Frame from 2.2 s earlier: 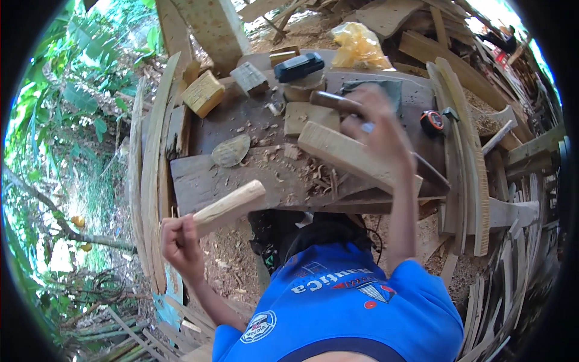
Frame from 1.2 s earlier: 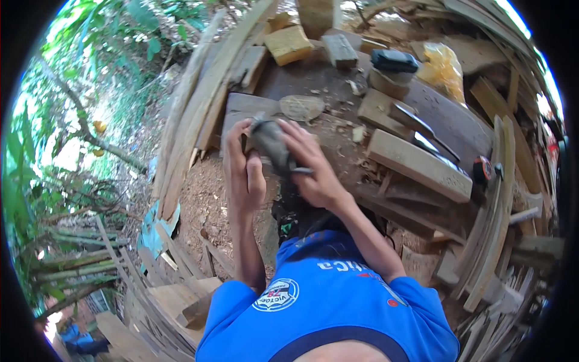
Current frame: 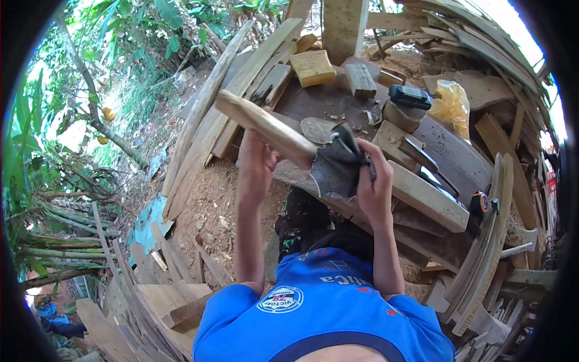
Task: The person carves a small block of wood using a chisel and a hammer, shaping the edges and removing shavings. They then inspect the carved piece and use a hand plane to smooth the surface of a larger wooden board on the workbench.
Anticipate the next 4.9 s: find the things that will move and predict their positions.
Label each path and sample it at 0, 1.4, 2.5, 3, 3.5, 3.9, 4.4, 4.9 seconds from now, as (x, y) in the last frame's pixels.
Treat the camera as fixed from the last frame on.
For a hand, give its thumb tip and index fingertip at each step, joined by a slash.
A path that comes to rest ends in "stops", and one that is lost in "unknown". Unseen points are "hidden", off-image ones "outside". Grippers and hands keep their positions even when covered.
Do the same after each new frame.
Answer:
small carved wooden stick: (270, 130) (271, 159) (235, 149) (313, 153) (249, 138) (273, 193) (205, 178) (300, 143)
gray cloth rag: (340, 165) (385, 188) (278, 186) (345, 205) (297, 193) (366, 164) (326, 239) (319, 254)
left hand: (258, 130)/(269, 112) (239, 159)/(278, 141) (217, 180)/(230, 149) (297, 173)/(308, 157) (260, 185)/(237, 159) (224, 179)/(250, 144) (171, 160)/(183, 151) (311, 113)/(311, 130)
right hand: (363, 167)/(356, 143) (382, 195)/(375, 148) (293, 210)/(276, 168) (331, 204)/(339, 171) (294, 211)/(277, 170) (340, 189)/(331, 138) (335, 235)/(315, 223) (316, 261)/(317, 243)

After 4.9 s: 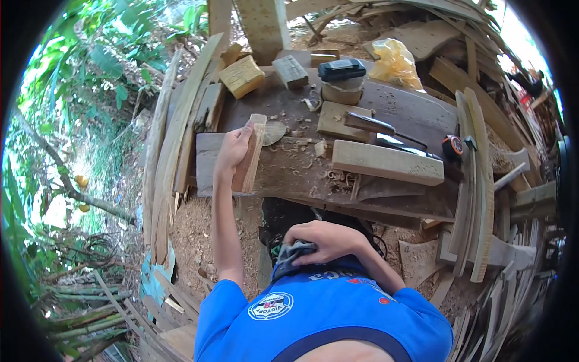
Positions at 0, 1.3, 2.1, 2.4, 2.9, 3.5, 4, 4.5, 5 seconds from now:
small carved wooden stick: (251, 154) (214, 218) (231, 265) (230, 264) (233, 264) (234, 263) (242, 288) (238, 288) (240, 283)
gray cloth rag: (293, 255) (387, 158) (317, 106) (306, 83) (293, 96) (263, 118) (259, 136) (218, 195) (278, 156)
round sanding disc: (271, 133) (208, 192) (221, 239) (220, 239) (221, 238) (221, 239) (238, 267) stops
left hand: (251, 122)/(257, 137) (204, 197)/(204, 195) (215, 252)/(211, 242) (217, 250)/(212, 240) (217, 250)/(212, 242) (212, 246)/(231, 241) (236, 279)/(240, 265) (230, 279)/(236, 261) (229, 278)/(235, 263)
right hand: (297, 262)/(293, 244) (402, 141)/(412, 143) (330, 108)/(312, 92) (317, 92)/(301, 79) (302, 99)/(293, 83) (239, 138)/(240, 121) (252, 116)/(233, 108) (233, 187)/(213, 189) (257, 170)/(249, 168)

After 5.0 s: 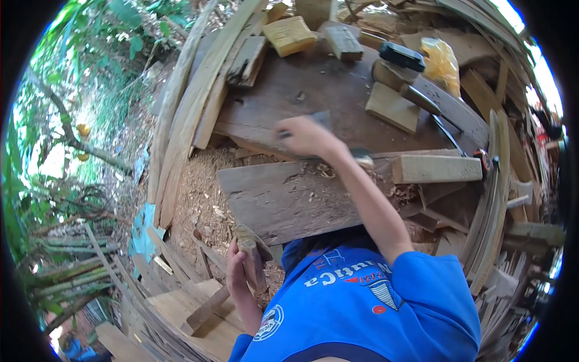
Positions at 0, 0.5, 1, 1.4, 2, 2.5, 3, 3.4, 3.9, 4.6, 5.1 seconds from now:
small carved wooden stick: (252, 260) (250, 234) (253, 223) (258, 241) (272, 240) (249, 214) (303, 91) (307, 85) stops
gray cloth rag: (317, 127) (356, 76) (379, 89) (290, 133) (303, 120) (326, 101) (333, 233) (367, 249) (427, 195) (416, 196) (376, 221)
round sanding disc: (257, 243) (253, 207) (255, 196) (260, 214) (269, 221) (247, 187) (315, 82) (327, 76) (340, 70) stops
long pale wooden block: (438, 169) (438, 169) (438, 169) (438, 169) (438, 169) (438, 169) (438, 169) (438, 169) (468, 169) (453, 157) (453, 157)
left hand: (241, 254)/(246, 235) (253, 220)/(232, 193) (253, 205)/(236, 181) (257, 227)/(242, 200) (283, 236)/(243, 199) (250, 201)/(225, 176) (314, 98)/(312, 74) (384, 131)/(389, 99) (432, 154)/(448, 139) (390, 155)/(405, 141) (375, 166)/(389, 156)
right hand: (291, 138)/(281, 134) (335, 77)/(334, 66) (391, 97)/(382, 86) (275, 122)/(265, 113) (320, 131)/(305, 106) (337, 117)/(320, 98) (343, 240)/(337, 211) (375, 254)/(373, 245) (434, 208)/(436, 196) (418, 204)/(416, 199) (389, 215)/(384, 208)

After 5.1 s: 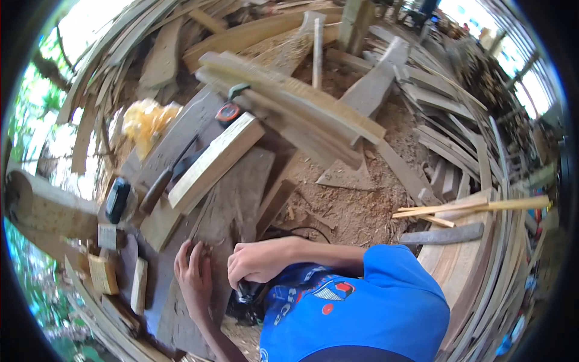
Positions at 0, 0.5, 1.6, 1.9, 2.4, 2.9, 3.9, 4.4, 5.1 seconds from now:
gray cloth rag: (246, 290) (221, 197) (200, 338) (178, 312) (228, 244) (251, 332) (214, 335) (147, 313) (153, 329)
wide gray-brown wooden board: (222, 235) (222, 235) (217, 262) (218, 257) (213, 262) (208, 252) (195, 266) (205, 255) (204, 255)
left hand: (207, 262)/(200, 246) (211, 350)/(201, 346) (234, 355)/(228, 351) (234, 332)/(229, 332) (221, 326)/(223, 317) (211, 315)/(218, 308) (208, 337)/(196, 331) (154, 315)/(137, 308) (157, 336)/(145, 327)
right hand: (245, 273)/(237, 279) (224, 206)/(216, 205) (204, 324)/(196, 328) (187, 307)/(174, 306) (233, 232)/(215, 231) (245, 310)/(232, 318) (248, 317)/(220, 319) (261, 176)/(253, 171) (263, 176)/(254, 171)

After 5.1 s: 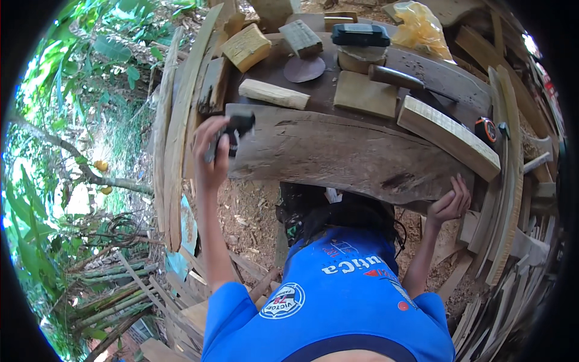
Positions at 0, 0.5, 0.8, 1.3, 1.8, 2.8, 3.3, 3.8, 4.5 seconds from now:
gray cloth rag: (232, 133) (374, 154) (396, 171) (337, 145) (429, 180) (426, 161) (442, 162) (447, 161) (255, 156)
wide gray-brown wooden board: (348, 152) (352, 156) (350, 156) (368, 159) (379, 153) (358, 144) (373, 143) (358, 146) (352, 156)
left hand: (226, 140)/(229, 123) (379, 176)/(399, 156) (396, 195)/(420, 172) (349, 179)/(356, 145) (414, 203)/(436, 179) (413, 174)/(437, 155) (426, 174)/(452, 157) (439, 172)/(465, 162) (273, 170)/(273, 141)
right hand: (454, 190)/(453, 177) (449, 187)/(450, 176) (449, 186)/(450, 177) (444, 190)/(445, 181) (435, 178)/(444, 174) (436, 179)/(443, 173) (433, 178)/(442, 173) (438, 181)/(449, 174) (457, 207)/(469, 200)

